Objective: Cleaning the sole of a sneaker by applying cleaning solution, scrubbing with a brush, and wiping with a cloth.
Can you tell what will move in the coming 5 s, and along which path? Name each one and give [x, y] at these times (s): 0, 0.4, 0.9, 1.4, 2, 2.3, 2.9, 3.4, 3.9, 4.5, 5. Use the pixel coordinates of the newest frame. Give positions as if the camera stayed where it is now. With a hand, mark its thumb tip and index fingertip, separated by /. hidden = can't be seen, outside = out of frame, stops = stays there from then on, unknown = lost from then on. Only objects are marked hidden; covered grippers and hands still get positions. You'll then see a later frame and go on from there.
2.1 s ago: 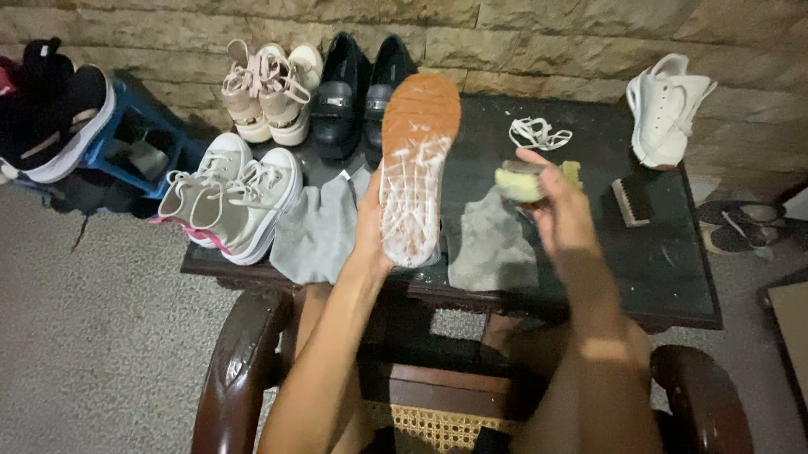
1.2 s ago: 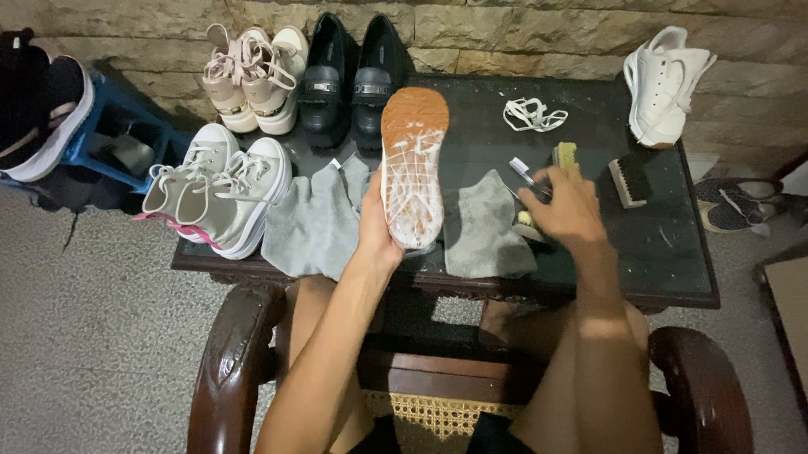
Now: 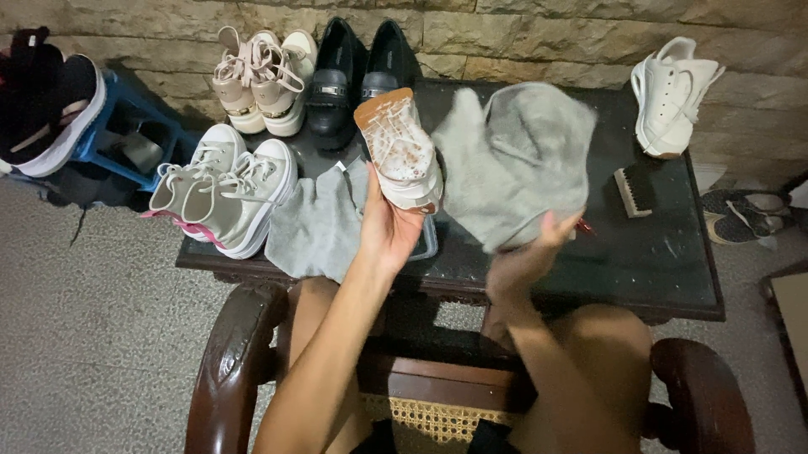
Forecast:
white sneaker with orange-brown sole: [400, 151] [422, 146] [438, 160] [441, 165] [449, 162] [457, 175] [442, 179] [427, 146] [454, 169] [423, 135] [417, 153]
grey cleaning cloth: [518, 164] [490, 171] [518, 175] [493, 181] [532, 184] [536, 164] [466, 179] [444, 215] [542, 176] [439, 199] [525, 182]
left hand: [371, 155]/[401, 147] [403, 155]/[443, 156] [410, 170]/[438, 164] [418, 173]/[448, 171] [411, 161]/[441, 174] [421, 168]/[439, 179] [415, 171]/[426, 195] [388, 168]/[402, 178] [406, 167]/[425, 181] [388, 173]/[402, 182] [376, 161]/[401, 175]
right hand: [556, 212]/[580, 211] [438, 232]/[476, 187] [530, 195]/[555, 180] [439, 226]/[485, 176] [508, 211]/[510, 182] [541, 188]/[526, 177] [458, 219]/[449, 204] [470, 241]/[458, 227] [541, 208]/[555, 193] [444, 258]/[423, 259] [489, 219]/[462, 188]

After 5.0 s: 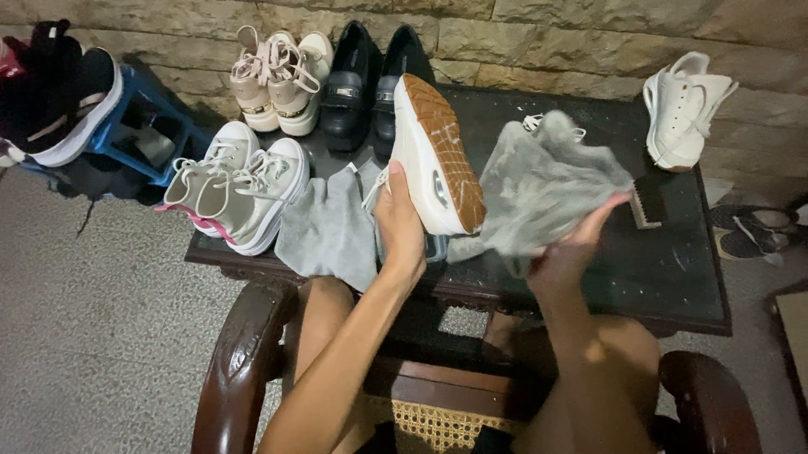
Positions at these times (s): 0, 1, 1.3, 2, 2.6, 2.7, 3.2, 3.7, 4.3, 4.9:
white sneaker with orange-brown sole: [436, 156] [431, 158] [455, 168] [432, 157] [465, 173] [470, 174] [472, 175] [472, 175] [470, 172] [475, 178]
grey cleaning cloth: [545, 189] [536, 193] [527, 189] [506, 218] [515, 197] [512, 204] [531, 210] [515, 201] [512, 201] [513, 192]
left hand: [394, 163]/[418, 177] [398, 164]/[425, 165] [418, 166]/[445, 168] [397, 152]/[426, 153] [422, 166]/[435, 203] [425, 168]/[436, 206] [425, 159]/[436, 202] [426, 171]/[438, 210] [439, 176]/[441, 214] [443, 177]/[446, 217]
right hand: [507, 224]/[481, 192] [600, 188]/[576, 179] [552, 208]/[551, 159] [538, 188]/[513, 186] [510, 193]/[500, 189] [506, 196]/[494, 194] [580, 181]/[551, 171] [525, 203]/[506, 195] [513, 205]/[493, 195] [486, 212]/[492, 200]

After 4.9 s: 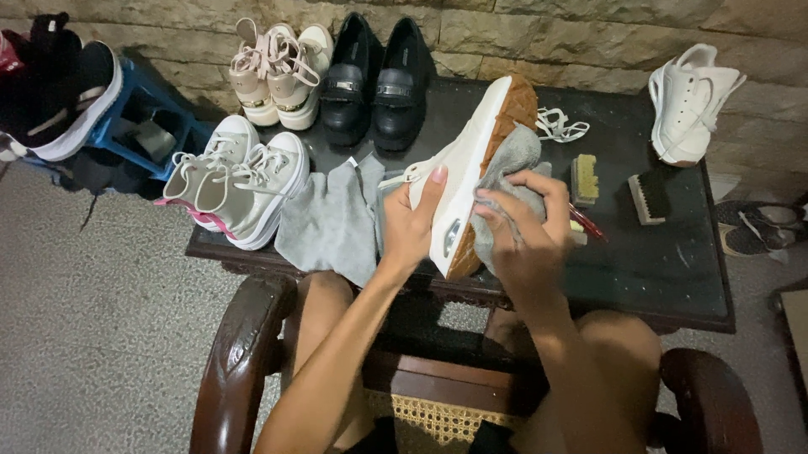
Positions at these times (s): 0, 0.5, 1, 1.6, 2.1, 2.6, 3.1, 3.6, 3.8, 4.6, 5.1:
white sneaker with orange-brown sole: [472, 173] [476, 179] [479, 180] [477, 179] [478, 174] [459, 167] [453, 161] [462, 168] [460, 170] [439, 159] [428, 155]
grey cleaning cloth: [510, 187] [530, 194] [536, 187] [535, 184] [533, 197] [492, 161] [473, 179] [543, 196] [492, 170] [512, 198] [483, 237]
left hand: [441, 172]/[443, 212] [431, 173]/[439, 209] [427, 174]/[435, 210] [436, 175]/[440, 216] [427, 171]/[433, 211] [417, 163]/[427, 202] [405, 158]/[419, 192] [414, 156]/[427, 190] [421, 164]/[433, 199] [399, 155]/[427, 157] [394, 149]/[425, 150]
right hand: [483, 206]/[489, 195] [520, 177]/[530, 181] [527, 185]/[533, 182] [523, 186]/[521, 189] [559, 186]/[545, 179] [472, 206]/[477, 199] [488, 199]/[484, 200] [583, 186]/[570, 180] [509, 195]/[500, 193] [543, 176]/[543, 163] [541, 230]/[546, 189]

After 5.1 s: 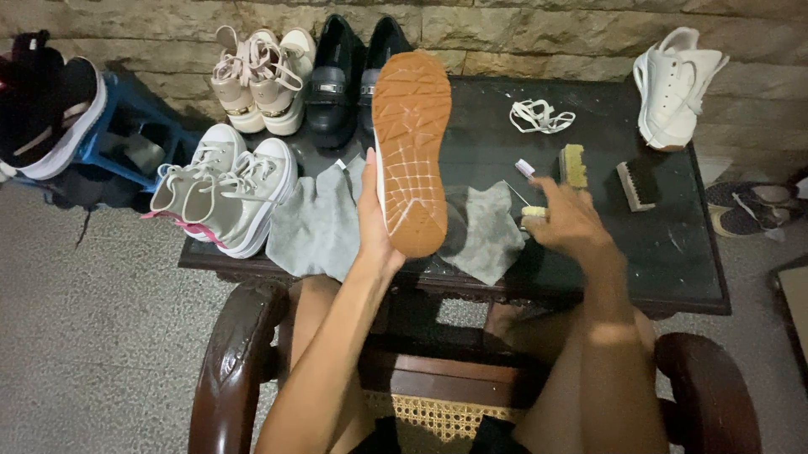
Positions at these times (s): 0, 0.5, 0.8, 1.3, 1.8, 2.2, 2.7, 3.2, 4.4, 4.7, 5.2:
white sneaker with orange-brown sole: [412, 154] [408, 154] [401, 153] [357, 136] [337, 130] [335, 130] [338, 132] stops
wooden brush with pale yellow bristles: [535, 217] [548, 228] [541, 229] [422, 190] [330, 236] [302, 225] [298, 221] [388, 201] [413, 192] [414, 193] [331, 188]
left hand: [376, 150]/[409, 149] [372, 151]/[406, 151] [368, 152]/[402, 153] [324, 141]/[358, 135] [305, 146]/[336, 132] [301, 143]/[333, 131] [309, 144]/[337, 134] stops
right hand: [531, 222]/[535, 181] [544, 238]/[565, 208] [540, 242]/[556, 222] [495, 166]/[515, 146] [407, 234]/[409, 224] [415, 215]/[411, 197] [430, 209]/[430, 181] [452, 200]/[470, 184] [469, 198]/[481, 186] [458, 197]/[472, 193] [435, 207]/[440, 177]

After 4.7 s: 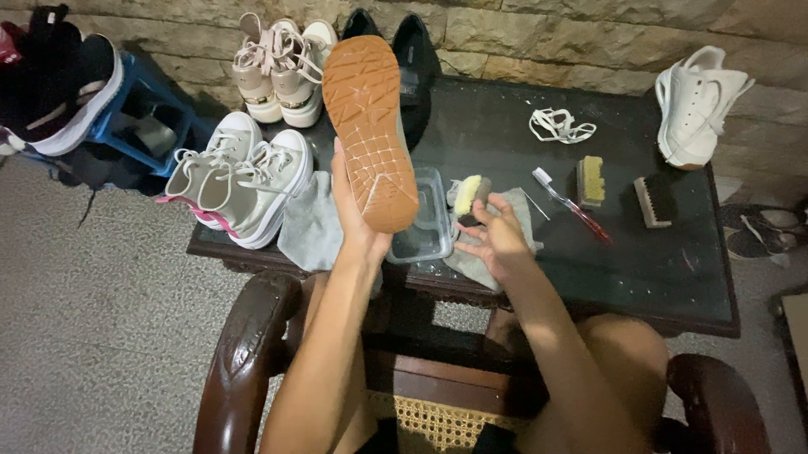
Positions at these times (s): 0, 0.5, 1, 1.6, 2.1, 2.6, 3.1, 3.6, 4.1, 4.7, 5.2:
white sneaker with orange-brown sole: [370, 134] [365, 132] [367, 133] [365, 134] [374, 137] [379, 137] [432, 154] [466, 161] [468, 149] [470, 159] [467, 174]
wooden brush with pale yellow bristles: [471, 201] [453, 193] [435, 214] [458, 220] [462, 226] [467, 224] [472, 207] [493, 204] [466, 216] [456, 228] [499, 178]
left hand: [335, 137]/[368, 135] [333, 141]/[366, 131] [337, 142]/[366, 137] [336, 142]/[369, 138] [346, 147]/[370, 146] [341, 142]/[377, 138] [394, 140]/[418, 156] [424, 155]/[437, 182] [436, 144]/[440, 180] [439, 156]/[442, 184] [452, 159]/[447, 190]
right hand: [476, 202]/[489, 199] [455, 211]/[461, 180] [441, 230]/[436, 221] [469, 234]/[452, 208] [469, 236]/[456, 213] [470, 233]/[459, 215] [497, 208]/[480, 189] [457, 232]/[470, 194] [445, 239]/[446, 213] [442, 219]/[448, 193] [449, 221]/[456, 185]

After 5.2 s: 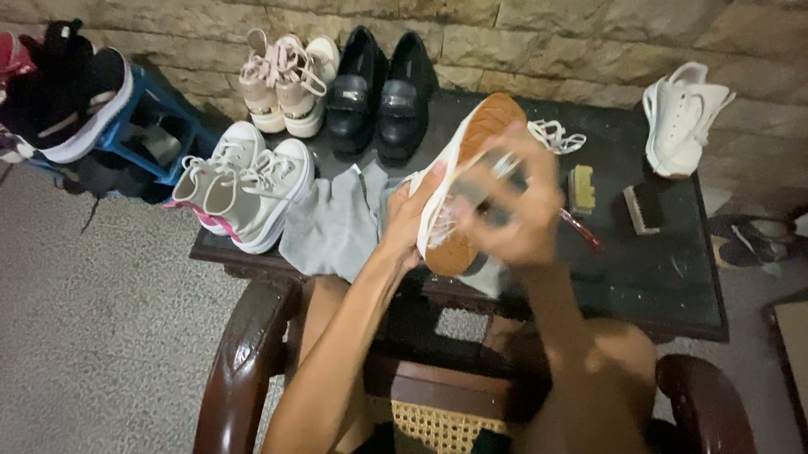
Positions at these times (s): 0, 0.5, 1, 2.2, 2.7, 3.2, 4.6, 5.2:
wooden brush with pale yellow bristles: [490, 179] [465, 205] [452, 227] [490, 202] [507, 184] [462, 230] [483, 203] [466, 235]
left hand: [446, 163]/[442, 193] [442, 164]/[439, 193] [447, 163]/[446, 192] [448, 161]/[442, 193] [457, 163]/[450, 196] [457, 164]/[449, 197] [444, 158]/[446, 189] [433, 151]/[452, 171]
right hand: [443, 221]/[449, 186] [431, 241]/[432, 213] [430, 241]/[431, 210] [451, 226]/[453, 207] [461, 214]/[465, 189] [436, 241]/[437, 223] [446, 232]/[450, 213] [448, 258]/[445, 245]

